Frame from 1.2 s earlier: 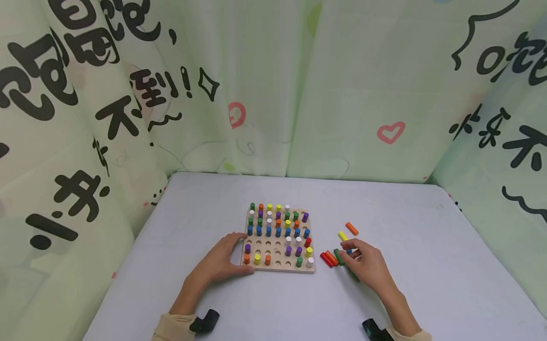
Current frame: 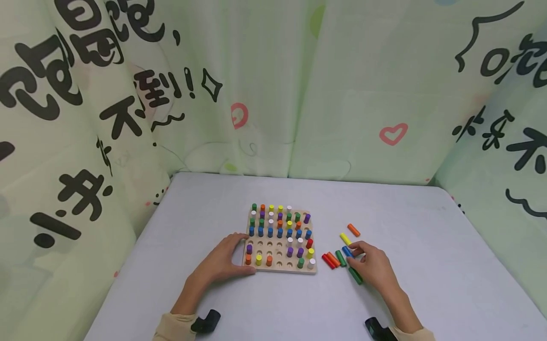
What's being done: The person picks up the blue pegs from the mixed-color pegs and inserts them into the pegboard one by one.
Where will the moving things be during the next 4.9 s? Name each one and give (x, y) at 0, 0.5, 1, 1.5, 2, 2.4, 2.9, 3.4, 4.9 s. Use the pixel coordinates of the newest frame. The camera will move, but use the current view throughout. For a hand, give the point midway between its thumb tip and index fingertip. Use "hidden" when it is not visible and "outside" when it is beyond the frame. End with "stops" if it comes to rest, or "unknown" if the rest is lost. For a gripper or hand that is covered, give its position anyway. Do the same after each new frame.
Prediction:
blue cylindrical peg: (348, 252) (347, 250) (339, 247) (328, 242) (313, 238) (301, 238) (286, 236) (273, 240) hidden
right hand: (354, 252) (354, 249) (346, 247) (335, 244) (321, 240) (308, 239) (295, 238) (281, 240) (256, 232)

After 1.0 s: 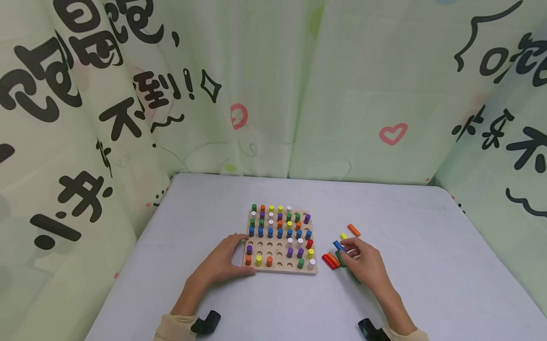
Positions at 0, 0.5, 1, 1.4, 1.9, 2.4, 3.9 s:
blue cylindrical peg: (339, 247) (328, 243) (313, 239) (301, 238) (286, 237) (273, 240) hidden
right hand: (346, 247) (335, 244) (321, 240) (308, 239) (295, 239) (281, 240) (256, 233)

